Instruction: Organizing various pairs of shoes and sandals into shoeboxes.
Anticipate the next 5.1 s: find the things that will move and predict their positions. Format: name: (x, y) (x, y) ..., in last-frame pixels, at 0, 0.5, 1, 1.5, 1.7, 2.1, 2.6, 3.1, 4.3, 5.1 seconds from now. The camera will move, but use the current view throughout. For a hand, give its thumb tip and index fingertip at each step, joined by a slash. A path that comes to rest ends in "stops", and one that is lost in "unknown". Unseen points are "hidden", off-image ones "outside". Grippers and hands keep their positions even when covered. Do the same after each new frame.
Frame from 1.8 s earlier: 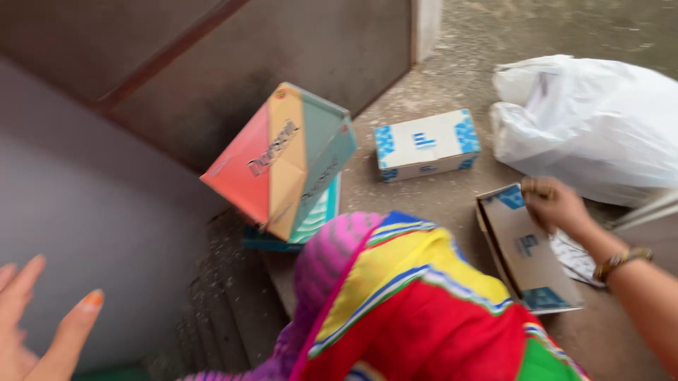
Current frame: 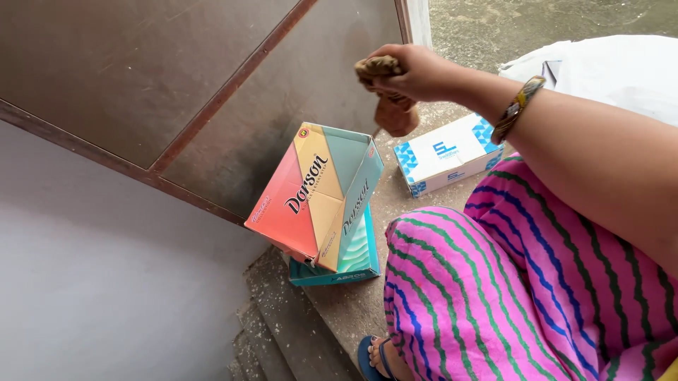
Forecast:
brown cloth rag: (389, 93) (405, 93) (434, 71) (645, 144) (634, 203) outside (650, 277) (659, 269) (547, 276) (476, 214)
white and blue SL shoebox: hidden hidden (600, 250) (600, 250) (600, 250) (600, 250) (600, 250) (600, 250) (527, 234) (523, 209)
grey and yellow RED PU shoebox: hidden hidden hidden (530, 189) (544, 230) (550, 236) (559, 238) (564, 235) (437, 228) (424, 226)
right hand: (373, 87)/(367, 66) (392, 77)/(390, 63) (436, 50)/(429, 36) (647, 141)/(634, 151) (641, 199)/(628, 206) (674, 214)/outside (641, 260)/(659, 259) (650, 254)/(661, 252) (543, 280)/(530, 264) (427, 248)/(436, 212)

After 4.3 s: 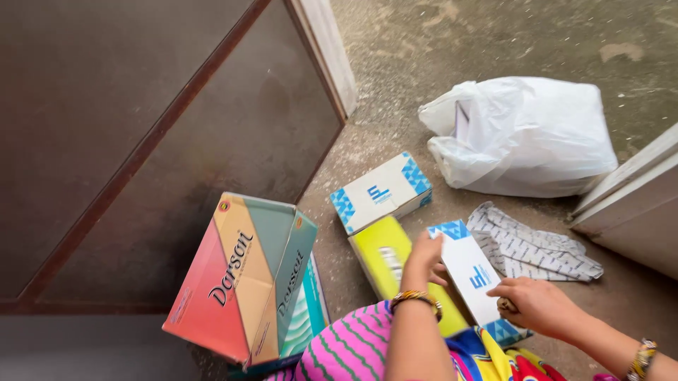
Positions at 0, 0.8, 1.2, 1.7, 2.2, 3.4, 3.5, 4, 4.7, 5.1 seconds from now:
brown cloth rag: (506, 307) (428, 248) (425, 268) (516, 253) hidden (388, 207) (382, 205) hidden hidden (382, 185)
white and blue SL shoebox: (477, 280) (497, 300) stops
white and blue SL shoebox: (379, 194) (379, 194) (379, 194) (379, 194) (379, 194) (358, 186) (352, 180) (328, 176) (280, 162) (280, 162)
grey and yellow RED PU shoebox: (394, 265) (382, 273) (387, 261) (452, 234) (481, 259) (464, 262) stops
pair of black sandals with mustard straps: hidden hidden hidden hidden hidden hidden hidden (314, 195) (322, 183) (326, 170)
left hand: (439, 233)/(429, 234) (323, 195)/(321, 188) (317, 194)/(317, 184) (308, 203)/(307, 192) (300, 198)/(295, 189) (278, 186)/(282, 174) (278, 186)/(280, 173) (280, 184)/(279, 174) (268, 177)/(269, 167) (273, 175)/(274, 163)
right hand: (503, 313)/(489, 296) (385, 291)/(390, 249) (386, 282)/(398, 263) (502, 223)/(511, 230) (496, 237)/(501, 234) (398, 191)/(387, 192) (392, 182)/(382, 185) (356, 175)/(350, 148) (364, 176)/(367, 175) (348, 216)/(341, 198)

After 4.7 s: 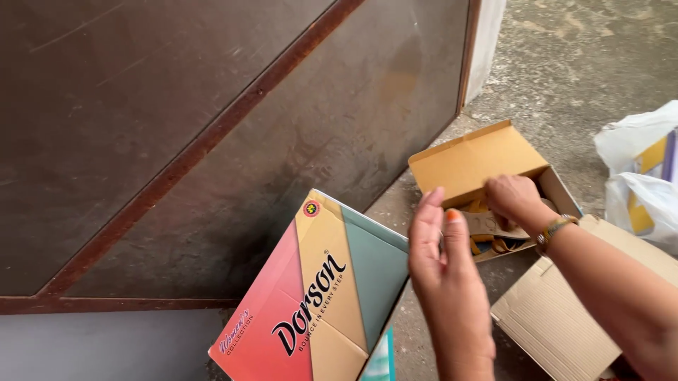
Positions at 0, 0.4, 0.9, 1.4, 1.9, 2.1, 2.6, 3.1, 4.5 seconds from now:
brown cloth rag: hidden (514, 218) (499, 209) (540, 245) hidden hidden outside outside outside
pair of black sandals with mustard straps: (493, 224) (506, 208) (504, 207) (508, 215) hidden hidden hidden outside hidden
white plastic bag with a yellow and purple shoebox: (644, 175) (644, 175) (644, 175) (644, 175) (644, 175) (644, 175) (644, 175) outside outside
left hand: (448, 213)/(437, 188) (460, 213)/(452, 186) (447, 216)/(444, 189) (457, 219)/(455, 193) (555, 231)/(485, 192) (519, 224)/(473, 207) (487, 228)/(469, 180) (418, 237)/(407, 206) (476, 240)/(479, 230)
right hand: (484, 196)/(486, 194) (449, 239)/(444, 212) (450, 232)/(457, 224) (507, 208)/(507, 186) (564, 198)/(540, 183) (609, 211)/(581, 180) outside (644, 272)/(645, 258) outside/(649, 362)

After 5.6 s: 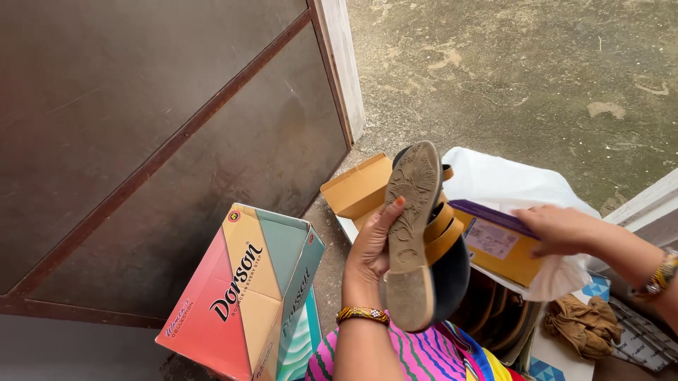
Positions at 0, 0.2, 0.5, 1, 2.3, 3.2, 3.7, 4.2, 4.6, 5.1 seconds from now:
pair of black sandals with mustard straps: (424, 235) (434, 249) (436, 254) (436, 253) (371, 247) (403, 210) (423, 235) (386, 299) (359, 303) (359, 303)
white plastic bag with a yellow and purple shoebox: (509, 222) (533, 221) (543, 223) (545, 223) (495, 167) (468, 230) (468, 230) (468, 230) (455, 226) (438, 224)
left hand: (400, 202)/(416, 197) (413, 211)/(429, 204) (416, 214)/(432, 205) (415, 214)/(430, 203) (331, 217)/(358, 179) (378, 191)/(371, 187) (338, 214)/(340, 210) (363, 228)/(366, 231) (508, 299)/(471, 307) (441, 242)/(406, 250)
right hand: (530, 255)/(511, 213) (555, 251)/(536, 187) (551, 250)/(545, 187) (507, 228)/(517, 207) (576, 181)/(555, 182) (491, 218)/(481, 210) (432, 243)/(431, 219) (390, 286)/(387, 271) (533, 239)/(554, 208) (495, 186)/(493, 160)

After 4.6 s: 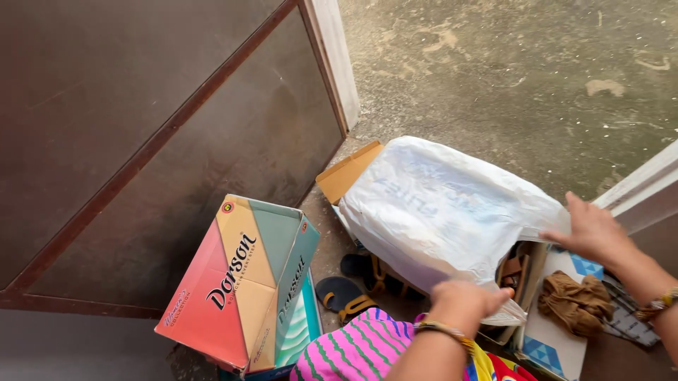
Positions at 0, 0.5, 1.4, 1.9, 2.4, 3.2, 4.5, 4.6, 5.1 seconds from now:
white plastic bag with a yellow and purple shoebox: (450, 217) (427, 216) (402, 211) (440, 204) (425, 290) (417, 290) (390, 267) (389, 263) (378, 243)
left hand: (509, 290)/(471, 297) (439, 232)/(403, 240) (285, 185)/(276, 171) (359, 155)/(379, 143) (402, 174)/(402, 165) (425, 226)/(417, 192) (388, 209)/(382, 211) (391, 210)/(383, 212) (349, 192)/(347, 195)
right hand: (537, 227)/(559, 193) (495, 172)/(494, 145) (524, 177)/(526, 159) (433, 51)/(420, 62) (423, 189)/(434, 195) (432, 176)/(441, 193) (429, 293)/(415, 199) (430, 289)/(415, 196) (466, 277)/(435, 180)

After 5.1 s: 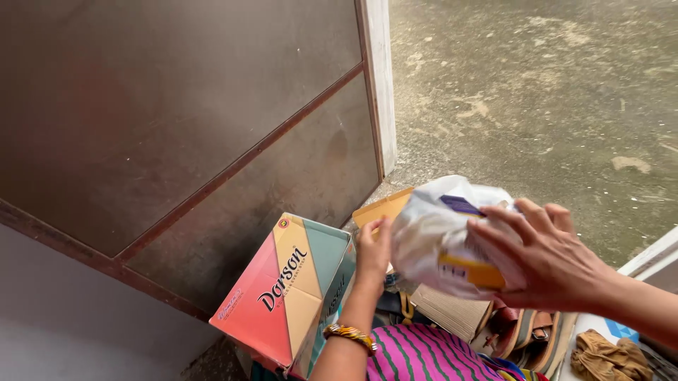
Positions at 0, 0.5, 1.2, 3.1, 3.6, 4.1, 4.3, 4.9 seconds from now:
white plastic bag with a yellow and purple shoebox: (453, 238) (522, 209) hidden hidden hidden hidden hidden hidden
left hand: (388, 218)/(383, 222) (431, 224)/(431, 215) outside outside outside outside outside unknown
right hand: (495, 307)/(470, 214) (590, 295)/(545, 279) unknown

